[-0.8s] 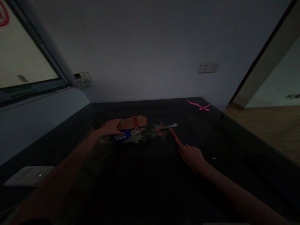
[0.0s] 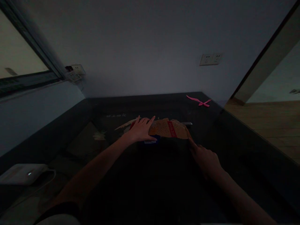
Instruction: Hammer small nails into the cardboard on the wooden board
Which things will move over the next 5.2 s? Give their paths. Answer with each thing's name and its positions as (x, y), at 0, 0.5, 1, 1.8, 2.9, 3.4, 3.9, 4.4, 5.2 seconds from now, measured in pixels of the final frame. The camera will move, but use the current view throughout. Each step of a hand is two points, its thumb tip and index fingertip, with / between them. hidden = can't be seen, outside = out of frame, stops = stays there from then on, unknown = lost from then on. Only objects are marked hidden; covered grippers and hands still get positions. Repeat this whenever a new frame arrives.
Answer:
wooden-handled hammer: (194, 144) (193, 145) (197, 148) (196, 151) stops
cardboard piece with red stripes: (162, 129) (162, 128) (171, 134) stops
dark block with blue label: (151, 140) (152, 140) (159, 148) stops
left hand: (157, 141)/(154, 117) (156, 138)/(153, 118) (166, 146)/(162, 123) (102, 156)/(107, 145) (162, 189)/(175, 180) (158, 189)/(165, 177) (104, 152)/(109, 143) (141, 177)/(152, 163) (156, 174)/(163, 169)
right hand: (192, 149)/(189, 140) (192, 149)/(190, 139) (193, 150)/(191, 148) (194, 151)/(194, 151) (192, 150)/(193, 151) (192, 151)/(194, 152) (193, 151)/(194, 152) (192, 151)/(194, 152) (192, 150)/(192, 148)

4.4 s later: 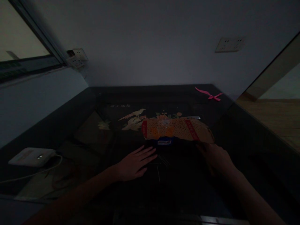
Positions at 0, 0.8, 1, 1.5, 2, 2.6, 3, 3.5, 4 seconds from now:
small metal nail: hidden hidden hidden hidden (149, 155) (148, 144) (143, 142) (142, 139) (135, 120)
left hand: (146, 168)/(157, 155) (161, 166)/(168, 162) (161, 169)/(169, 163) (154, 155)/(160, 152) (146, 158)/(145, 157) (142, 149)/(143, 148) (140, 145)/(140, 145) (141, 140)/(142, 141) (134, 121)/(132, 121)

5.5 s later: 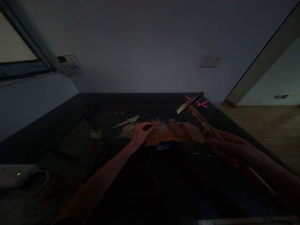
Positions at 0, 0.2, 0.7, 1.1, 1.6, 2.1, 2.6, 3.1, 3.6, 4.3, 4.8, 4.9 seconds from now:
wooden-handled hammer: (213, 133) (199, 138) (189, 142) (187, 141) (187, 141) (184, 146) (184, 146) (187, 145) (187, 145) (188, 147) (193, 149) (195, 150)
right hand: (212, 138)/(205, 132) (196, 145)/(189, 137) (182, 148)/(176, 136) (179, 146)/(174, 134) (181, 149)/(174, 137) (180, 152)/(173, 143) (180, 151)/(174, 143) (181, 150)/(175, 140) (182, 151)/(174, 142) (183, 152)/(176, 142) (186, 154)/(182, 142) (188, 154)/(183, 143)

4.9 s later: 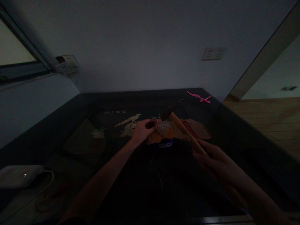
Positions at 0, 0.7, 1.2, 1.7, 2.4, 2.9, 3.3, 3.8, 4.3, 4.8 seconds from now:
wooden-handled hammer: (199, 148) (203, 147) (203, 148) (201, 149) (202, 146) (200, 146) (203, 137) (196, 139) (192, 144) (192, 146)
small metal nail: (152, 159) (152, 158) (147, 153) (140, 141) (159, 120) (159, 122) (157, 123) (158, 125) stops
left hand: (156, 127)/(157, 123) (150, 163)/(147, 161) (141, 157)/(141, 159) (135, 143)/(136, 143) (158, 120)/(158, 119) (159, 123)/(159, 122) (158, 124)/(158, 123) stops
right hand: (191, 152)/(186, 140) (198, 152)/(192, 142) (197, 153)/(191, 141) (196, 154)/(190, 142) (196, 150)/(192, 142) (193, 151)/(190, 142) (197, 147)/(191, 132) (188, 147)/(182, 133) (187, 149)/(180, 136) (188, 150)/(182, 139)

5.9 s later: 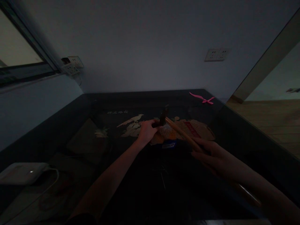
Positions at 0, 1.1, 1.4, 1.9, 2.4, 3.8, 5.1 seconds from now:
wooden-handled hammer: (196, 146) (196, 146) (198, 145) (195, 147) (197, 146) (204, 147) (201, 146)
small metal nail: hidden hidden (158, 169) (158, 169) (158, 169) (155, 170) (162, 119)
left hand: (161, 126)/(161, 124) (161, 127)/(161, 122) (161, 127)/(161, 123) (161, 127)/(161, 122) (161, 127)/(161, 123) (153, 169)/(153, 169) (162, 119)/(161, 118)

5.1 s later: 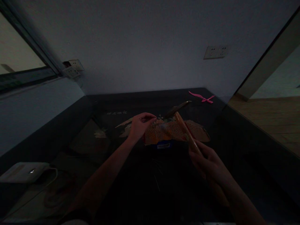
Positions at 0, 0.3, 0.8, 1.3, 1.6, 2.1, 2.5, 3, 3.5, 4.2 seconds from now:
small metal nail: (156, 119) (160, 122) (159, 125) stops
left hand: (156, 120)/(155, 119) (159, 123)/(158, 122) (159, 125)/(158, 124) stops

